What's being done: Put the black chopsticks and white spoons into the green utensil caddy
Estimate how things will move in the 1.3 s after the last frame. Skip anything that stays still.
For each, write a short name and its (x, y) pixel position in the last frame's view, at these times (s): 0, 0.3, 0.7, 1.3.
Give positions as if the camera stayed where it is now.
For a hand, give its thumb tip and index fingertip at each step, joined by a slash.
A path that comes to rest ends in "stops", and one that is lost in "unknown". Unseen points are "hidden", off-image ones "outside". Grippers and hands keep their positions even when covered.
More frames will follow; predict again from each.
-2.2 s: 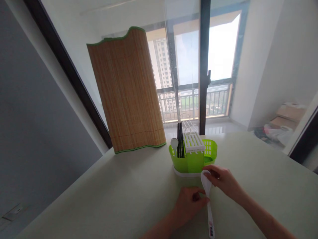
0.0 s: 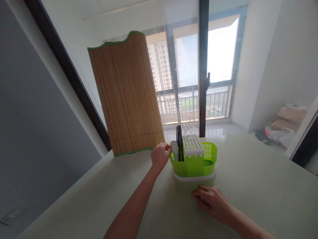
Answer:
left hand: (170, 147)/(169, 150) (173, 157)/(172, 161) (209, 222)/(206, 224) (212, 217)/(205, 220)
right hand: (197, 197)/(193, 199) (198, 194)/(194, 195) (198, 191)/(195, 192) (209, 167)/(207, 162)

